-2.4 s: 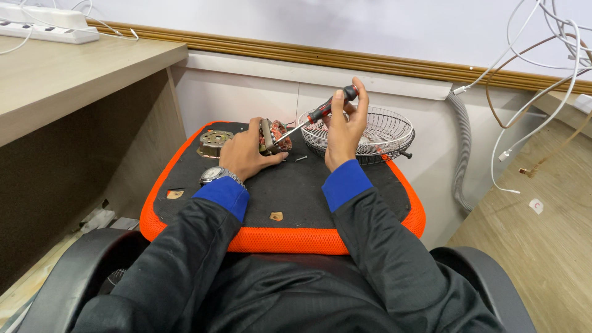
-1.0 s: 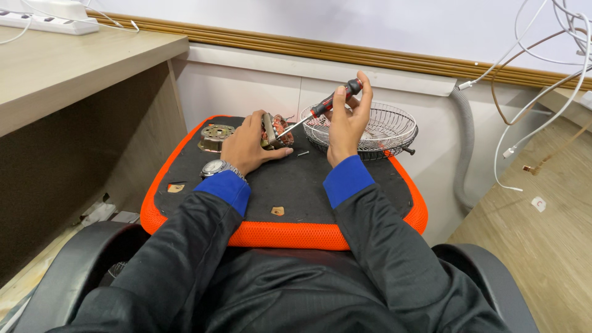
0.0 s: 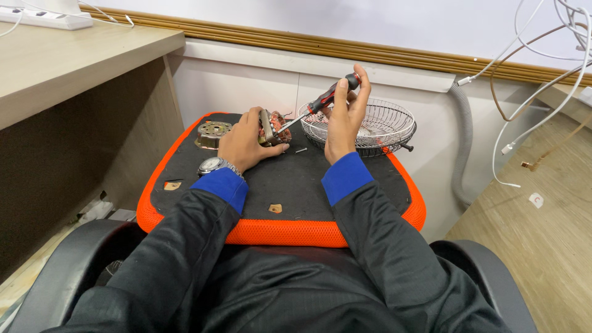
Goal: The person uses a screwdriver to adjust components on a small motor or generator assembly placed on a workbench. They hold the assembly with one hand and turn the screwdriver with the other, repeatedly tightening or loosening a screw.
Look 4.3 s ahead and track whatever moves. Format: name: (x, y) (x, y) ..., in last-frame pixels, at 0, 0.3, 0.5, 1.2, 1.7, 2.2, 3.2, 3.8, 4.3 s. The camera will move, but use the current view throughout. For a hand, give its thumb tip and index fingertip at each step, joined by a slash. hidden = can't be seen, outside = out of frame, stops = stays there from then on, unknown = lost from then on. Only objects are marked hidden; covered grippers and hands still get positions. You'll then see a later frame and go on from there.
red and black screwdriver: (320, 103) (321, 104) (320, 102) (319, 102) (321, 103) (321, 104) (318, 101) (306, 89) (316, 99)
right hand: (343, 82)/(356, 66) (350, 88)/(359, 69) (349, 88)/(359, 68) (343, 85)/(359, 67) (345, 88)/(358, 70) (344, 83)/(356, 69) (349, 82)/(356, 66) (314, 68)/(334, 39) (342, 80)/(356, 57)

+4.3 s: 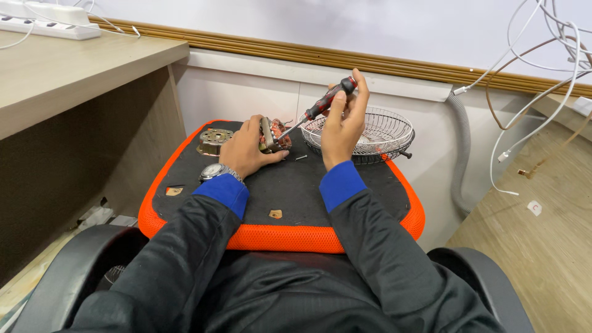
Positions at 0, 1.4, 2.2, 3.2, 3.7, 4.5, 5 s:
left hand: (287, 156)/(262, 119) (287, 157)/(260, 120) (287, 157)/(260, 120) (286, 158)/(261, 120) (286, 158)/(262, 121) (286, 158)/(261, 121) (286, 161)/(271, 112)
right hand: (342, 90)/(356, 68) (341, 94)/(356, 76) (345, 95)/(357, 79) (348, 100)/(356, 82) (347, 95)/(357, 77) (345, 102)/(358, 83) (333, 99)/(346, 82)

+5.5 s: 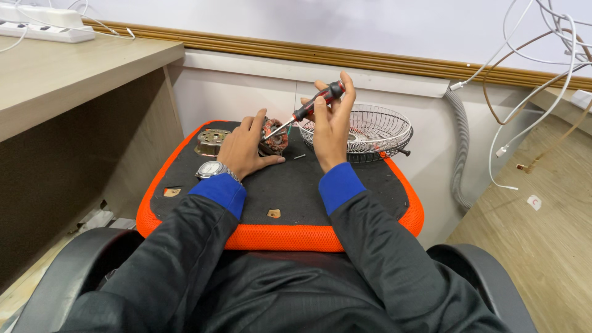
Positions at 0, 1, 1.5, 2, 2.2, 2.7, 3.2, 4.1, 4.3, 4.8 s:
right hand: (322, 98)/(343, 72) (309, 94)/(332, 66) (311, 95)/(332, 67) (326, 95)/(337, 65) (315, 94)/(337, 67) (327, 97)/(340, 67) (322, 94)/(337, 64) (316, 94)/(340, 69) (322, 97)/(341, 65) (313, 94)/(339, 67)

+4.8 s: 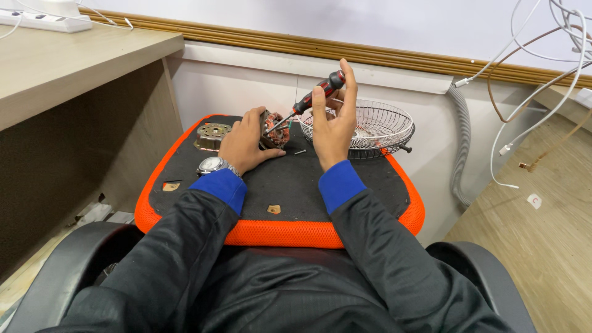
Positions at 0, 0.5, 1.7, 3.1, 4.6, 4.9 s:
right hand: (316, 90)/(344, 62) (324, 93)/(346, 63) (315, 92)/(339, 65) (325, 91)/(343, 67) (322, 91)/(341, 68) (337, 85)/(345, 65)

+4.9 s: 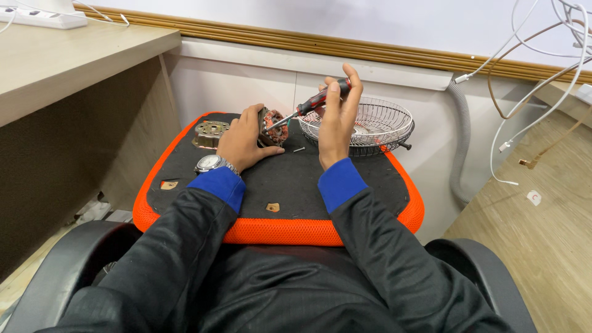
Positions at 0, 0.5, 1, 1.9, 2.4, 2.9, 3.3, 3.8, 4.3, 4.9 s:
red and black screwdriver: (309, 105) (308, 105) (307, 103) (327, 95) (316, 94) (312, 96) (309, 98) (304, 94) (308, 97) (310, 102)
right hand: (337, 84)/(345, 63) (327, 87)/(350, 64) (333, 88)/(348, 61) (343, 90)/(377, 70) (325, 89)/(358, 67) (331, 86)/(350, 68) (329, 88)/(348, 66) (324, 87)/(344, 60) (332, 92)/(347, 65) (334, 92)/(350, 75)

